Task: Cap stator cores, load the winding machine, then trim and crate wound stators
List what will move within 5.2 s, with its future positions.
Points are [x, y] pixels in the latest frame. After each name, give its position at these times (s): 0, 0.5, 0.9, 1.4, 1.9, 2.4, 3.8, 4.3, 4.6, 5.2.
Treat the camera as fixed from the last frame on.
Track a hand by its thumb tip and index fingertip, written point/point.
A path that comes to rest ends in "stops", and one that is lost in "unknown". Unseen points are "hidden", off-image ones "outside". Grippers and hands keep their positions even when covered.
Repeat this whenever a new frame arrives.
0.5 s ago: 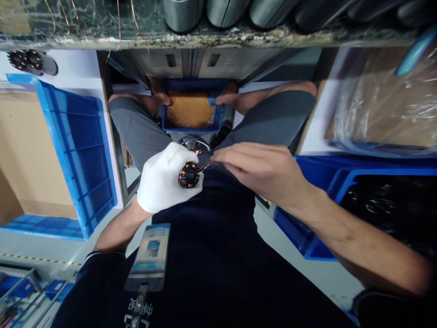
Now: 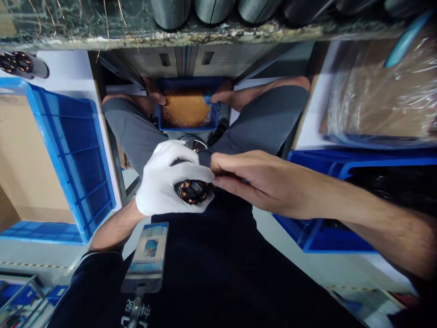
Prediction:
copper-wound stator: [193, 190] [209, 175] [214, 182] [214, 184] [136, 131] outside outside outside outside hidden
copper-wound stator: hidden hidden hidden hidden outside outside [140, 147] [160, 148] [145, 165] [172, 147]
left hand: [208, 193]/[211, 179] [205, 211]/[198, 181] [221, 189]/[225, 169] [217, 190]/[218, 183] [167, 146]/[153, 115] [78, 22]/outside [191, 170]/[140, 83] [209, 165]/[185, 97] [199, 168]/[188, 150] [197, 165]/[204, 136]
right hand: [210, 184]/[230, 188] [224, 173]/[238, 183] [238, 201]/[235, 178] [240, 183]/[256, 190] unknown

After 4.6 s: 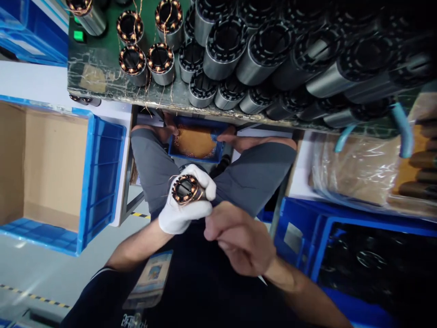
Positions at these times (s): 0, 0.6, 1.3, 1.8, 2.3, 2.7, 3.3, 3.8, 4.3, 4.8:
copper-wound stator: [186, 190] [199, 182] [181, 172] [199, 196] [193, 200] [202, 208] [216, 197] [218, 206] [214, 216] [202, 198]
left hand: [211, 197]/[200, 182] [209, 195]/[213, 174] [206, 178]/[193, 171] [214, 201]/[207, 172] [203, 205]/[203, 194] [203, 204]/[204, 196] [202, 225]/[194, 217] [225, 218]/[228, 204] [228, 213]/[218, 215] [214, 212]/[211, 198]
right hand: [225, 236]/[220, 242] [212, 204]/[220, 227] [203, 228]/[215, 239] [204, 182]/[206, 187] [218, 203]/[215, 199] [213, 202]/[199, 187] [222, 212]/[234, 219] [234, 218]/[239, 213] [228, 213]/[248, 227] [219, 204]/[230, 216]

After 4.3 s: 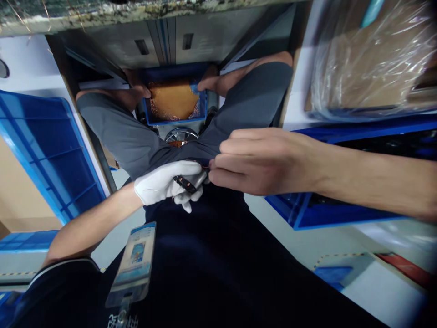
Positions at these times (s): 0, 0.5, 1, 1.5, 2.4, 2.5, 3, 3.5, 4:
copper-wound stator: [190, 180] [175, 163] [68, 161] outside outside outside outside outside hidden
copper-wound stator: hidden hidden hidden [23, 202] [115, 167] [102, 167] [101, 162] [153, 146] [150, 132]
left hand: [210, 171]/[201, 176] [192, 175]/[188, 160] [65, 162]/[81, 142] outside [165, 205]/[138, 106] [155, 194]/[126, 95] [132, 190]/[145, 144] [179, 163]/[152, 117] [150, 128]/[166, 118]
right hand: [206, 172]/[235, 180] [192, 164]/[211, 174] outside [38, 205]/[26, 200] [143, 179]/[93, 166] [146, 160]/[60, 166] unknown

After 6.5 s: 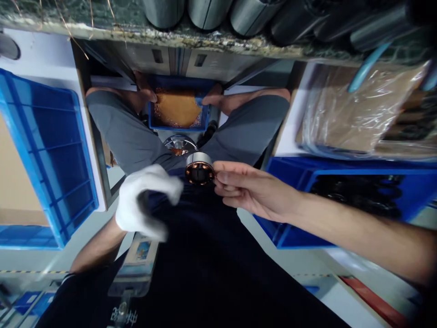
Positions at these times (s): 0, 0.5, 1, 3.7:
copper-wound stator: [199, 169] [200, 183] [196, 177] outside
left hand: [170, 217]/[175, 203] [208, 188]/[218, 173] [207, 187]/[213, 170] [158, 203]/[149, 159]
right hand: [214, 175]/[229, 183] [235, 214]/[228, 184] [221, 186]/[251, 182] unknown

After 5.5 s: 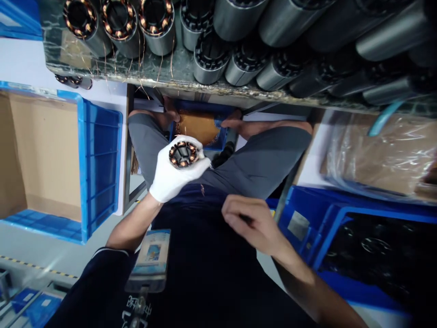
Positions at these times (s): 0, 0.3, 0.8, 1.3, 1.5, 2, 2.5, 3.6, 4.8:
copper-wound stator: [184, 155] [211, 184] [194, 189] [202, 189] [207, 200] [222, 183] [219, 199] [201, 191] [40, 21]
left hand: [214, 160]/[201, 152] [228, 193]/[226, 149] [208, 194]/[209, 178] [203, 186]/[208, 176] [209, 197]/[216, 190] [221, 216]/[211, 198] [222, 209]/[229, 200] [208, 205]/[206, 188] outside
right hand: [221, 214]/[232, 228] [213, 175]/[215, 172] [254, 160]/[255, 167] [228, 181]/[211, 159] [222, 193]/[212, 190] [232, 201]/[248, 209] [252, 207]/[255, 210] [234, 195]/[235, 196] unknown

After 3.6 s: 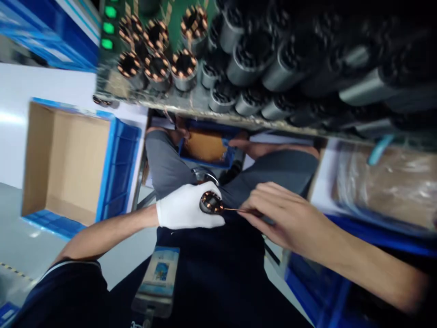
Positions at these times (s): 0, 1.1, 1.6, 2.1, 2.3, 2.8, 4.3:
copper-wound stator: [211, 203] [106, 65] stops
copper-wound stator: hidden outside [89, 33] [212, 194] [203, 189] [198, 189] [220, 179]
left hand: [218, 217]/[216, 200] [141, 14]/outside unknown

